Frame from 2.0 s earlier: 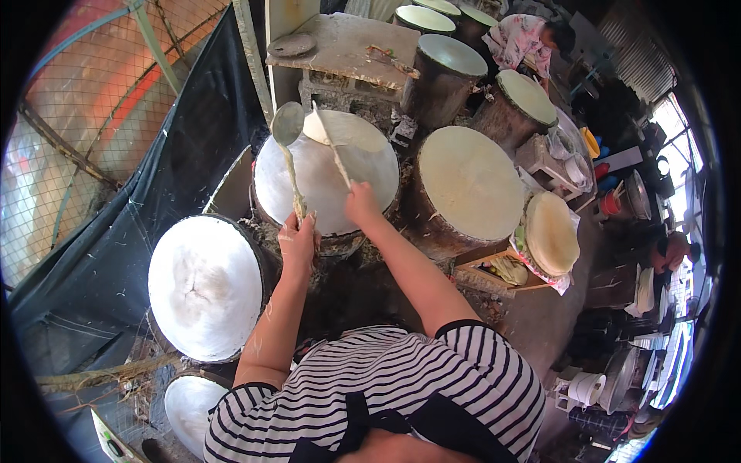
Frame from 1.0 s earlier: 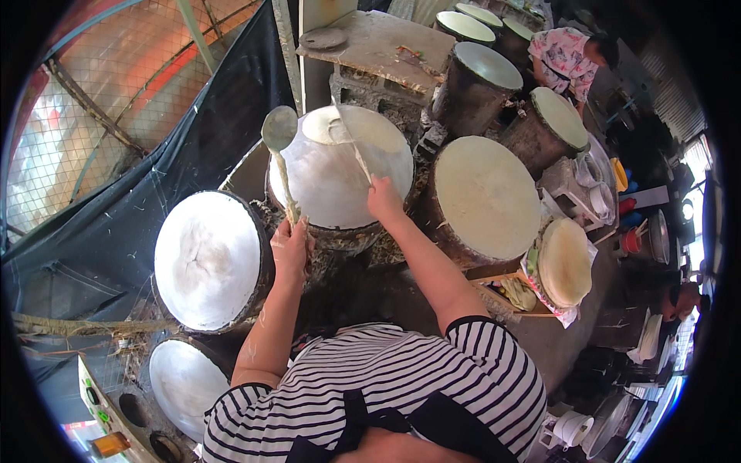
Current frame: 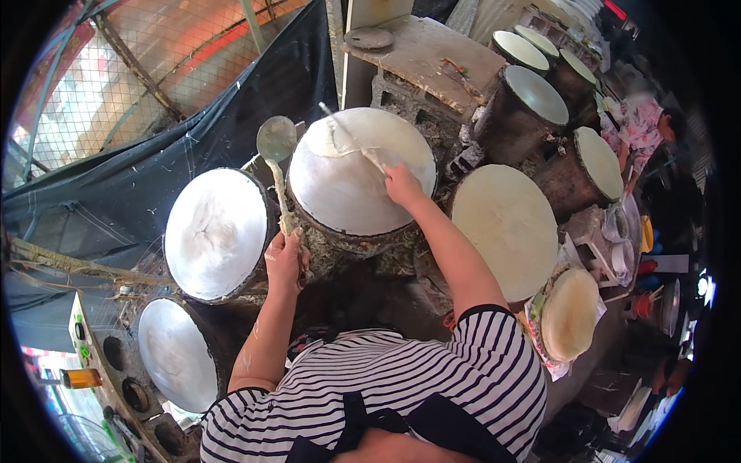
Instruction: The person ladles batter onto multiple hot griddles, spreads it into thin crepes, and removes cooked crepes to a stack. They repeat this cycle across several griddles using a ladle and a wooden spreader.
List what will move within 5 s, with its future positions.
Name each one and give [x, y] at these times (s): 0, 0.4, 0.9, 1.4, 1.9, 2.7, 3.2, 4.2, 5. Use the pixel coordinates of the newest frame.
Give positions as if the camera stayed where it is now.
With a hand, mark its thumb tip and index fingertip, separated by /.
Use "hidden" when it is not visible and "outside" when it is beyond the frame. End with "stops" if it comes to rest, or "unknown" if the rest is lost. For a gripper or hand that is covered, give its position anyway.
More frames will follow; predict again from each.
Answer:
batter-coated metal ladle: [278, 176] [266, 174] [248, 193] [244, 202] [226, 204] [251, 197] [276, 202] [315, 207] [292, 194]
long flat spreader with wooden handle: [360, 145] [362, 143] [341, 156] [350, 188] [313, 230] [321, 229] [346, 234] [405, 225] [409, 185]
left hand: [297, 229]/[300, 234] [286, 227]/[289, 232] [272, 243]/[277, 252] [261, 252]/[265, 257] [236, 253]/[243, 260] [257, 246]/[261, 254] [279, 253]/[282, 262] [322, 258]/[323, 268] [293, 243]/[299, 256]
right hand: [388, 181]/[382, 172] [399, 175]/[390, 166] [396, 169]/[382, 161] [378, 244]/[383, 244] [304, 264]/[294, 272] [319, 260]/[310, 270] [351, 266]/[340, 280] [411, 260]/[407, 275] [423, 238]/[428, 231]

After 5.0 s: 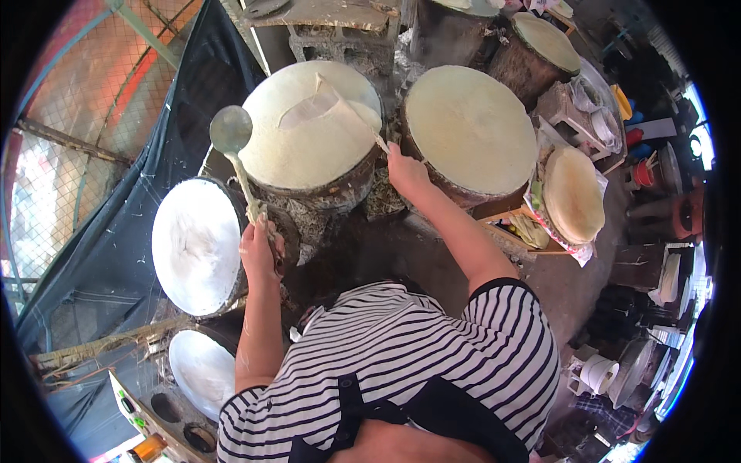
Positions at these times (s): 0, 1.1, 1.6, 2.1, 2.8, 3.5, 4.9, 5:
batter-coated metal ladle: [240, 169] [262, 155] [269, 158] [262, 165] [260, 135] [259, 171] [214, 197] [213, 196]
long flat spreader with wooden handle: [357, 117] [355, 121] [326, 124] [360, 125] [352, 158] [347, 167] [333, 122] [321, 123]
left hand: [259, 215]/[271, 226] [276, 206]/[283, 218] [280, 211]/[287, 222] [280, 214]/[287, 225] [273, 180]/[260, 170] [245, 194]/[242, 200] [225, 241]/[232, 238] [223, 242]/[231, 240]
right hand: [391, 163]/[395, 154] [369, 171]/[371, 147] [348, 184]/[350, 159] [371, 170]/[367, 148] [357, 204]/[362, 183] [352, 190]/[354, 171] [360, 158]/[357, 142] [359, 154]/[357, 140]

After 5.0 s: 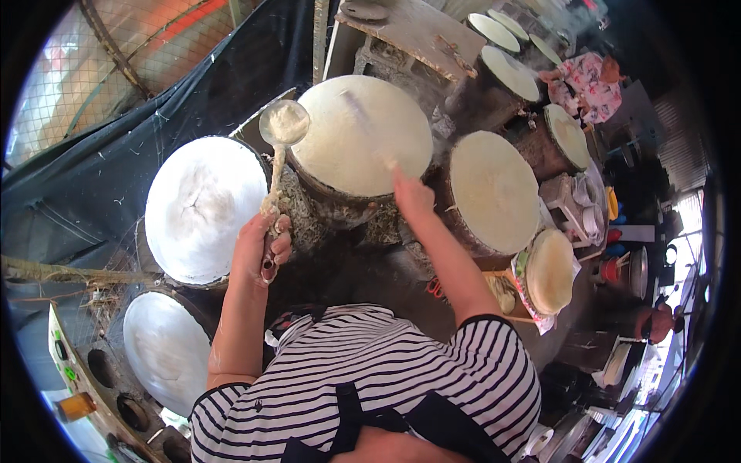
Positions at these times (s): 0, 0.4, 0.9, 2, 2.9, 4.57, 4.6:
batter-coated metal ladle: [278, 163] [282, 164] [328, 174] [354, 449] hidden outside outside
long flat spreader with wooden handle: [379, 141] [421, 143] [420, 133] [384, 457] hidden [463, 455] [463, 455]
cooked round crepe: [494, 192] [494, 192] [494, 192] [516, 209] [520, 187] [576, 308] [576, 308]
left hand: [270, 214]/[277, 216] [273, 215]/[285, 211] [325, 233]/[331, 229] outside/[370, 456] unknown
right hand: [402, 182]/[404, 168] [416, 175]/[419, 173] [423, 167]/[424, 156] [506, 261]/[507, 251] [517, 209]/[514, 207] [492, 354]/[487, 354] [480, 378]/[474, 378]

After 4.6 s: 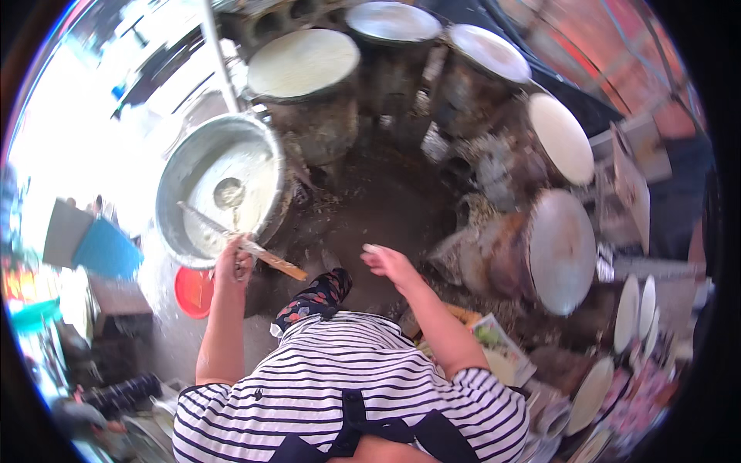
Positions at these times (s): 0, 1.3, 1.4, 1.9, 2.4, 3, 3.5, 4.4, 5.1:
batter-coated metal ladle: [235, 216] [242, 179] [242, 174] [149, 111] [210, 182] [211, 217] [193, 194] [260, 76] [518, 40]
long flat spreader with wooden handle: [243, 243] [261, 156] [263, 150] [199, 51] [238, 96] [229, 157] [213, 110] [348, 53] [527, 88]
left hand: [235, 236]/[246, 237] [253, 186]/[256, 187] [247, 181]/[250, 180] [170, 139]/[180, 138] [215, 208]/[221, 208] [222, 235]/[226, 235] [201, 216]/[206, 215] [249, 101]/[262, 103] [509, 47]/[506, 50]
right hand: [376, 261]/[368, 264] [288, 147]/[288, 149] [289, 139]/[290, 141] [250, 37]/[242, 37] [297, 93]/[288, 93] [275, 136]/[270, 139] [285, 90]/[272, 83] [375, 94]/[373, 96] [518, 105]/[515, 104]

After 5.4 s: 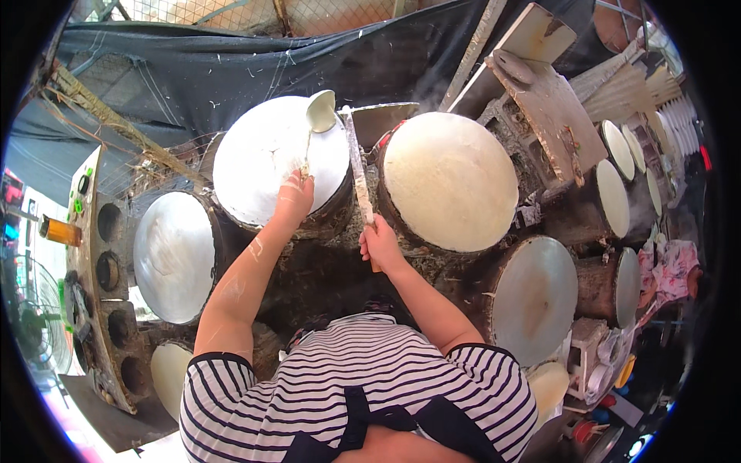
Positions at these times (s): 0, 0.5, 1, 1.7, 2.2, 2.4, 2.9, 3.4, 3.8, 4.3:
batter-coated metal ladle: [309, 139] [299, 132] [264, 123] [239, 135] [227, 152] [224, 158] [219, 169] [210, 173] [201, 191] [193, 214]
long flat spreader with wooden handle: [359, 183] [341, 179] [334, 160] [312, 140] [300, 139] [305, 132] [288, 137] [283, 145] [272, 154] [270, 152]
left hand: [314, 179]/[307, 169] [287, 179]/[282, 160] [272, 179]/[258, 163] [265, 177]/[268, 183] [250, 195]/[255, 199] [246, 202]/[252, 200] [243, 211]/[251, 209] [235, 216]/[244, 222] [226, 228]/[235, 224] [222, 250]/[228, 243]
right hand: [370, 228]/[367, 222] [345, 216]/[344, 203] [340, 200]/[338, 186] [326, 177]/[322, 165] [317, 177]/[316, 165] [319, 174]/[321, 161] [311, 170]/[309, 161] [313, 177]/[308, 166] [318, 175]/[306, 166] [319, 157]/[307, 153]

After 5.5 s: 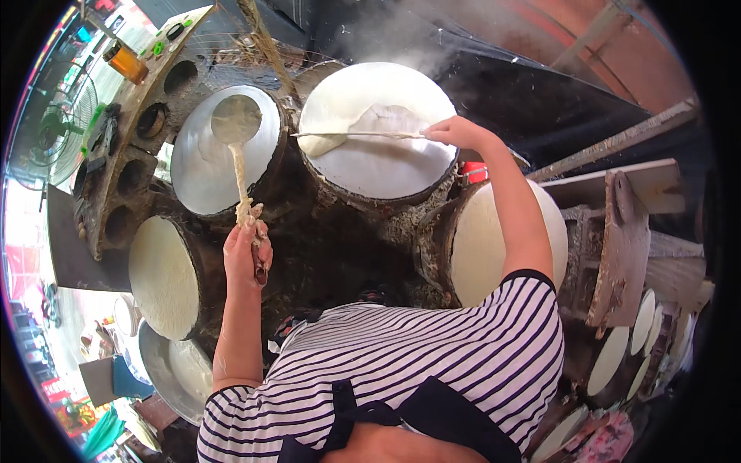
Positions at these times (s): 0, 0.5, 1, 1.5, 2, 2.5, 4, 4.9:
batter-coated metal ladle: [239, 161] [226, 182] [228, 194] [237, 198] [272, 200] [300, 193] [297, 152] [323, 146]
long flat spreader with wooden handle: [370, 134] [311, 161] [310, 172] [321, 182] [332, 197] [363, 210] [451, 125] [430, 167]
left hand: [249, 219]/[261, 214] [230, 237]/[241, 235] [229, 245]/[239, 247] [238, 246]/[248, 249] [267, 248]/[277, 250] [291, 243]/[300, 248] [282, 202]/[295, 203] [304, 195]/[306, 208]
right hand: [435, 142]/[429, 132] [311, 195]/[311, 200] [309, 195]/[301, 209] [321, 211]/[313, 225] [342, 227]/[334, 243] [373, 238]/[367, 255] [449, 171]/[458, 151] [415, 203]/[431, 181]

